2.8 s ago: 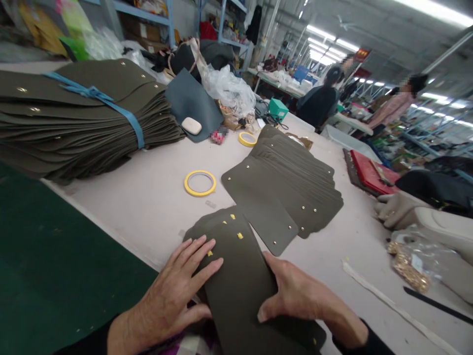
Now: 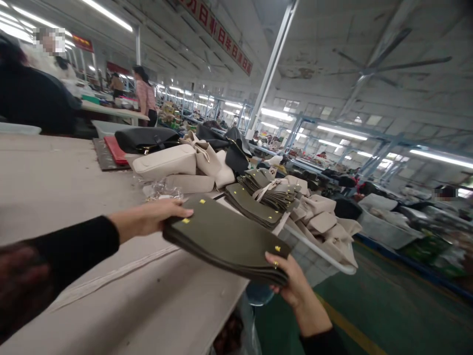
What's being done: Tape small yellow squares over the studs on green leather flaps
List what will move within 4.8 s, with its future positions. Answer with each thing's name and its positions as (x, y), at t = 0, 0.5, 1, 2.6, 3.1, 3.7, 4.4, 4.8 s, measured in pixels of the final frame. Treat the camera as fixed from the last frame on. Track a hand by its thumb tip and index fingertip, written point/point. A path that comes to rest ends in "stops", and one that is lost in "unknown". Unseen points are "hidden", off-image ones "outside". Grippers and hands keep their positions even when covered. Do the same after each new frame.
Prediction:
stack of green leather flaps with yellow tape squares: (225, 240) (258, 196) (254, 205) (257, 207) hidden hidden hidden hidden
right hand: (264, 253)/(267, 258) (275, 205)/(275, 206) (274, 209)/(273, 212) (210, 274)/(205, 282) unknown

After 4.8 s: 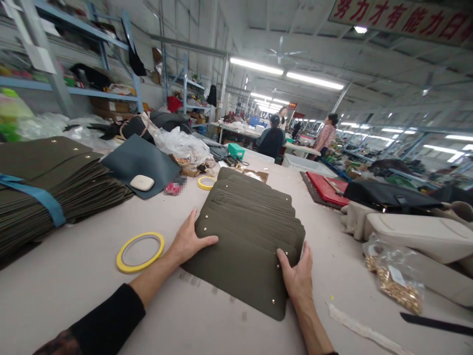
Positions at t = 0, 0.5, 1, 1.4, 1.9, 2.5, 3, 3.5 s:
fanned pile of studded green leather flaps: (251, 219) (248, 222) (246, 223) (241, 221) (243, 224) (240, 234) (238, 234) (235, 235)
single studded green leather flap: (236, 273) (242, 279) (229, 282) (226, 275) (221, 324) stops
left hand: (214, 237)/(195, 208) (215, 244)/(197, 220) (212, 221)/(200, 206) (211, 226)/(201, 209) (210, 236)/(199, 215) (205, 254)/(192, 229) (202, 265)/(191, 236) (193, 259)/(187, 237)
right hand: (282, 250)/(304, 240) (281, 243)/(292, 242) (282, 244)/(295, 237) (255, 190)/(265, 184) (242, 194)/(250, 189) (238, 204)/(246, 196) (236, 210)/(243, 201) (234, 213)/(241, 203)

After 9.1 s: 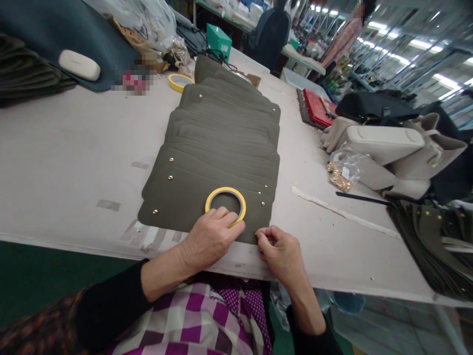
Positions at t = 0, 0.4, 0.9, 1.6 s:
yellow tape roll: (225, 206) (225, 207) (225, 207) (221, 218)
left hand: (239, 231)/(236, 231) (238, 230)/(237, 231) (236, 230)/(238, 231) (231, 234)/(246, 209)
right hand: (260, 233)/(257, 239) (263, 230)/(264, 226) (262, 232)/(257, 235) (259, 240)/(254, 234)

